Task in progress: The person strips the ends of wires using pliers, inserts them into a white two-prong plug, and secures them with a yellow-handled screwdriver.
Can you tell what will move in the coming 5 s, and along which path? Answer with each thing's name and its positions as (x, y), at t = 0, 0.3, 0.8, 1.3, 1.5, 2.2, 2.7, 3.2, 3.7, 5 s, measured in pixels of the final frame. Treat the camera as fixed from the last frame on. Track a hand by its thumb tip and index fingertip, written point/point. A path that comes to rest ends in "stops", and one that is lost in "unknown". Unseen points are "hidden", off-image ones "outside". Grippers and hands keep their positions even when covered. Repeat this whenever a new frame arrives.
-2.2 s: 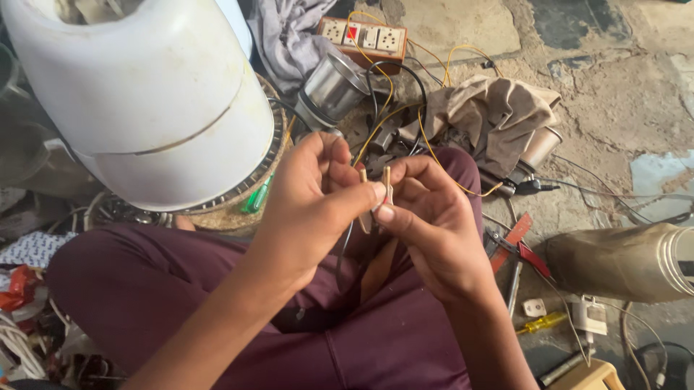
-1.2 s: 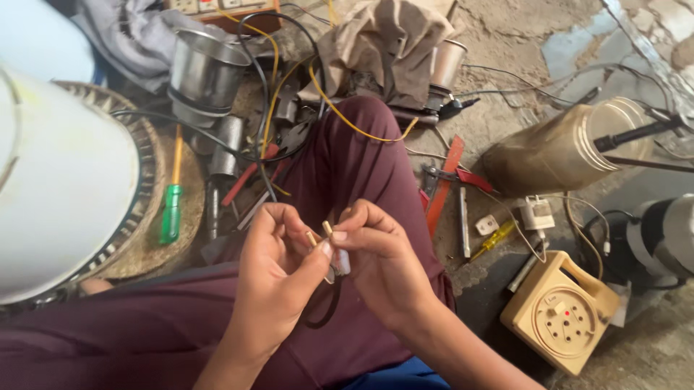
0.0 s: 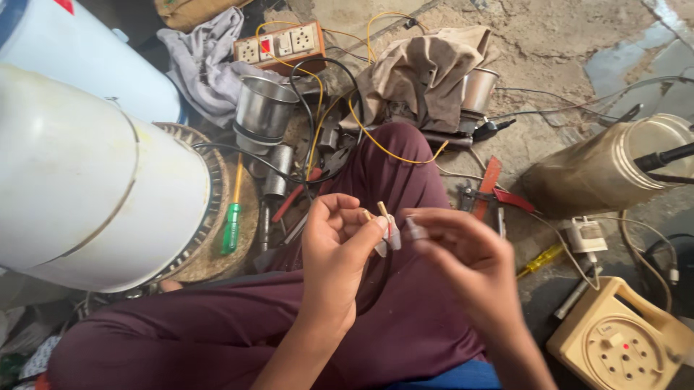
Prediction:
white two-prong plug on black cord: (385, 231) (368, 224) (372, 223) (365, 226) (349, 221) (343, 216) (333, 217) (336, 221) (364, 257) (357, 260)
white plug cover half: (414, 231) (382, 234) (382, 229) (373, 231) (356, 225) hidden hidden hidden hidden hidden
left hand: (377, 218)/(356, 202) (363, 224)/(352, 211) (348, 220)/(366, 209) (362, 244)/(356, 217) (350, 239)/(341, 210) (335, 229)/(341, 224) (319, 223)/(325, 219) (320, 234)/(324, 228) (374, 276)/(341, 229) (371, 270)/(346, 243)
right hand: (419, 246)/(418, 210) (378, 256)/(390, 219) (375, 247)/(384, 221) (375, 253)/(378, 226) (353, 264)/(360, 219) (349, 237)/(351, 218) (462, 221)/(469, 215) (464, 255)/(466, 249) (414, 219)/(409, 206) (387, 270)/(366, 253)

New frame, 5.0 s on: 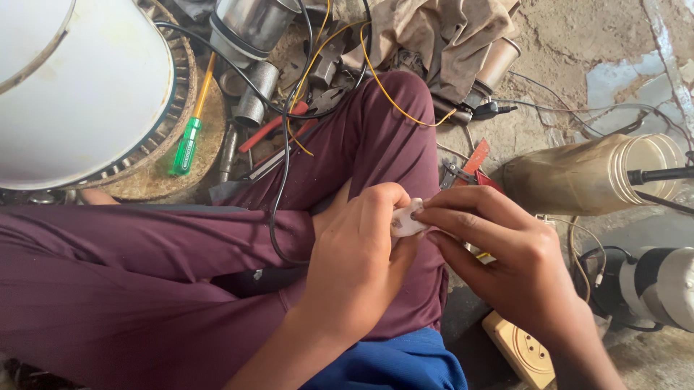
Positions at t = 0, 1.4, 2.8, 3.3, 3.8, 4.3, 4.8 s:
white two-prong plug on black cord: (407, 220) (404, 211) (407, 195) (416, 194) (399, 184) (309, 170) (215, 164)
left hand: (416, 235)/(404, 199) (405, 221)/(401, 197) (403, 209)/(405, 187) (411, 216)/(414, 188) (405, 204)/(402, 185) (296, 174)/(305, 159) (172, 169)/(213, 127)
right hand: (436, 238)/(422, 215) (423, 238)/(409, 213) (415, 209)/(438, 158) (411, 204)/(405, 186) (518, 179)/(458, 163) (543, 206)/(528, 203) (491, 212)/(486, 221)

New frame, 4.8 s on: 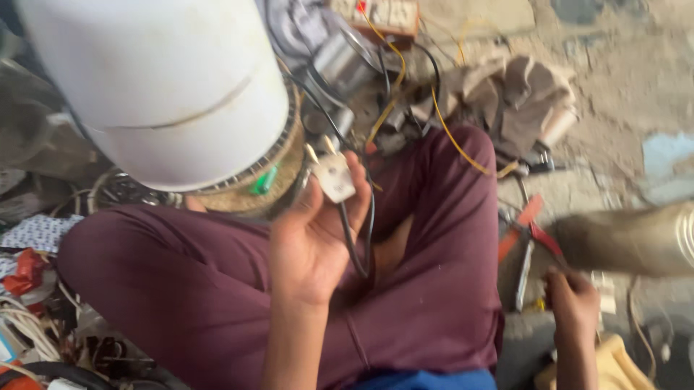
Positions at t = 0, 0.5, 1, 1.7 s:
white two-prong plug on black cord: (333, 177) (276, 184) (286, 182) (309, 196)
left hand: (306, 175)/(334, 149) (263, 184)/(275, 164) (268, 192)/(277, 166) (289, 206)/(303, 193)
right hand: (548, 268)/(542, 278) (560, 319)/(564, 314) (531, 282)/(535, 275) (327, 200)/(331, 178)

